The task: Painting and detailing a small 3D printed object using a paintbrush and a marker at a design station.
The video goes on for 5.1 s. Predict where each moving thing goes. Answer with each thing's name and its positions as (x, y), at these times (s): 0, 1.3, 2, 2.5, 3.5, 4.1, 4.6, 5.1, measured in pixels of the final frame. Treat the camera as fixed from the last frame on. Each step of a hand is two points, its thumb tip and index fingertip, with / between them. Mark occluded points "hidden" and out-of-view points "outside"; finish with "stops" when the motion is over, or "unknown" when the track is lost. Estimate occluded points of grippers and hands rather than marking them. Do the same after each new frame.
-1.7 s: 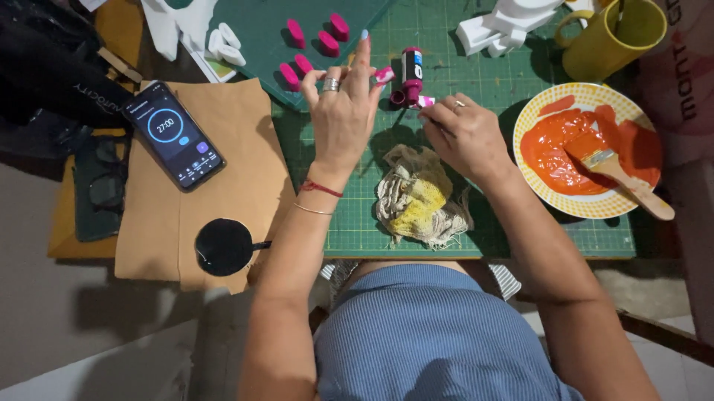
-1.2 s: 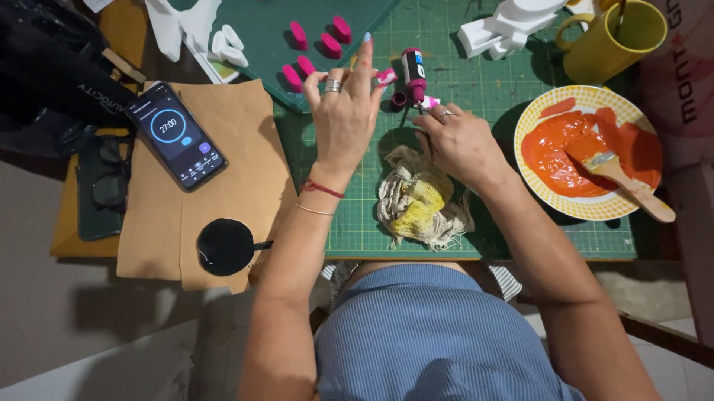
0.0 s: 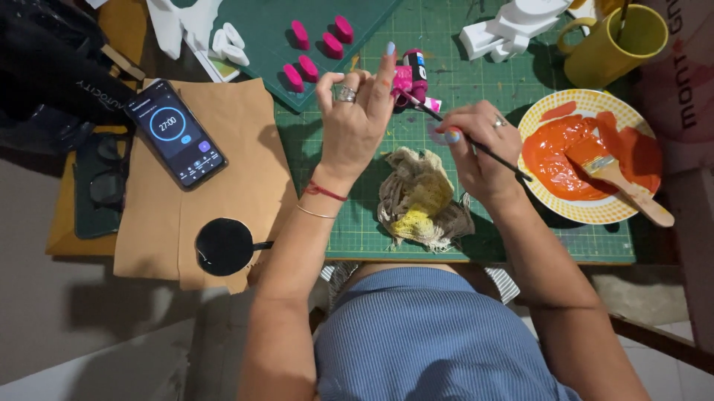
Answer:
thin black paintbrush: (465, 136) (519, 89) (523, 90) (526, 91) (530, 97) (530, 84) (537, 99) (496, 131)
pink oval printed piece: (402, 80) (416, 85) (424, 89) (424, 90) (424, 88) (424, 90) (415, 89) (413, 90)
left hand: (390, 81)/(390, 56) (395, 83)/(407, 72) (402, 92)/(407, 86) (403, 98)/(413, 85) (400, 97)/(400, 77) (402, 98)/(403, 79) (406, 93)/(366, 56) (406, 95)/(373, 58)
right hand: (452, 129)/(441, 128) (515, 77)/(498, 90) (535, 74)/(517, 93) (530, 79)/(506, 94) (522, 87)/(498, 103) (530, 73)/(505, 85) (533, 89)/(507, 102) (488, 122)/(467, 128)

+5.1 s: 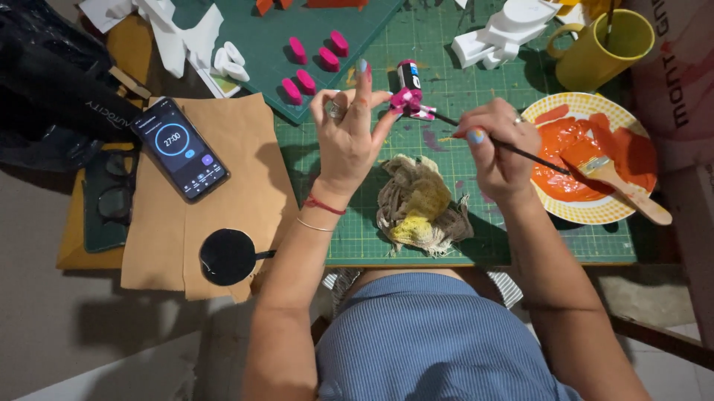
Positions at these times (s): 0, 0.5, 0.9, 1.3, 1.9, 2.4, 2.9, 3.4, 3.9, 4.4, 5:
thin black paintbrush: (486, 138) (499, 124) (499, 130) (484, 131) (485, 129) (471, 141) (471, 138) (473, 133) (481, 126) (475, 132) (474, 134)
left hand: (399, 105)/(364, 72) (398, 106)/(368, 73) (399, 106)/(359, 66) (401, 111)/(361, 62) (394, 107)/(359, 59) (391, 106)/(358, 58) (392, 106)/(354, 56) stops
right hand: (477, 129)/(458, 136) (489, 112)/(466, 124) (485, 116)/(465, 125) (470, 121)/(453, 129) (472, 117)/(455, 126) (458, 130)/(444, 133) (456, 127)/(443, 130) (458, 124)/(446, 129) (466, 117)/(452, 124) (461, 123)/(448, 127) (461, 122)/(448, 128)

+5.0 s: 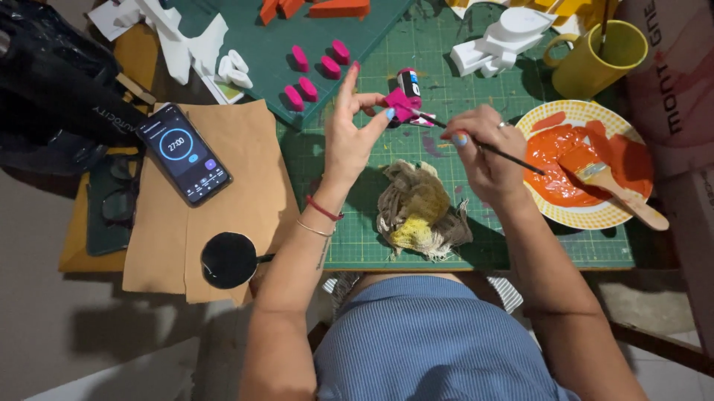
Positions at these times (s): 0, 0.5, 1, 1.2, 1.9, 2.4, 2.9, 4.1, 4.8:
thin black paintbrush: (473, 140) (509, 122) (523, 133) (507, 140) (520, 132) (514, 124) (506, 137) (517, 136) (512, 138)
pink oval printed piece: (402, 106) (389, 94) (404, 118) (406, 121) (404, 125) (396, 128) (399, 144) stops
left hand: (389, 110)/(352, 64) (374, 101)/(355, 65) (395, 121)/(390, 81) (398, 123)/(394, 82) (396, 127)/(394, 87) (388, 127)/(387, 96) (392, 140)/(396, 102) stops
right hand: (460, 128)/(448, 134) (502, 113)/(480, 118) (514, 124)/(486, 131) (491, 128)/(468, 134) (514, 123)/(490, 127) (513, 122)/(491, 121) (506, 132)/(478, 138) (511, 131)/(480, 141) (504, 134)/(476, 143)

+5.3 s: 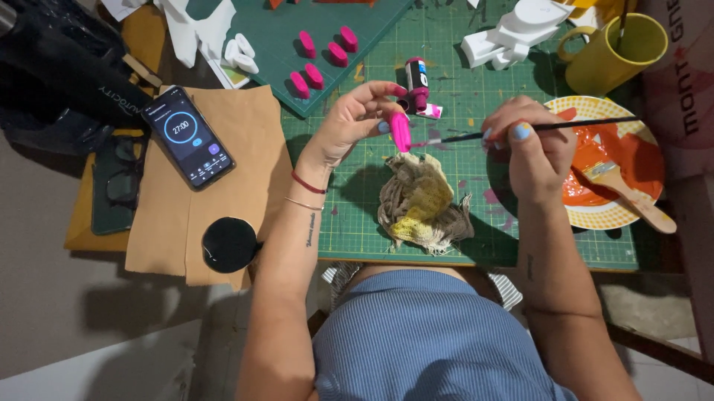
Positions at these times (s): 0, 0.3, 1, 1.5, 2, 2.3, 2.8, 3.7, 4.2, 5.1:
thin black paintbrush: (523, 129) (525, 122) (542, 106) (540, 113) (537, 116) (533, 116) (536, 115) (539, 114) (529, 117) (539, 111)
pink oval printed piece: (400, 133) (403, 135) (329, 37) (291, 46) (290, 51) (289, 51) (290, 49) (295, 47) stops
white oval printed piece: (245, 62) (245, 62) (245, 62) (245, 62) (245, 62) (245, 62) (245, 62) (245, 62) (245, 62) (290, 13)
left hand: (395, 128)/(401, 87) (397, 131)/(405, 90) (313, 41)/(298, 9) (281, 48)/(275, 26) (279, 49)/(283, 39) (279, 47)/(284, 39) (279, 52)/(284, 48) unknown
right hand: (519, 126)/(488, 139) (520, 119)/(490, 128) (561, 100)/(530, 107) (546, 108)/(516, 112) (538, 108)/(510, 115) (536, 108)/(507, 114) (534, 108)/(507, 115) (538, 108)/(512, 114) (530, 111)/(506, 116) (535, 103)/(510, 108)

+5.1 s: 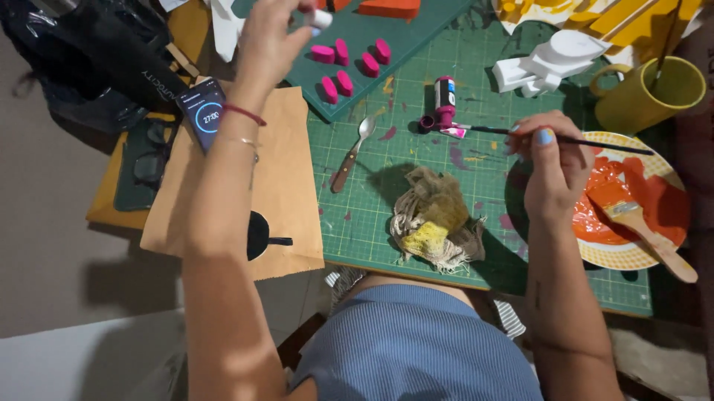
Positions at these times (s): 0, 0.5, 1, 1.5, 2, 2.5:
thin black paintbrush: (547, 137) (572, 116) (506, 132) (504, 133) (526, 124) (508, 129)
white oval printed piece: (319, 19) (432, 82) (419, 97) (419, 97) (423, 97) (428, 103)
left hand: (313, 29)/(311, 11) (425, 101)/(428, 75) (419, 106)/(417, 91) (417, 106)/(415, 90) (417, 108)/(417, 86) (422, 112)/(424, 89)
right hand: (543, 129)/(519, 131) (587, 113)/(560, 111) (504, 129)/(491, 120) (503, 126)/(490, 119) (525, 120)/(510, 114) (510, 123)/(495, 121)

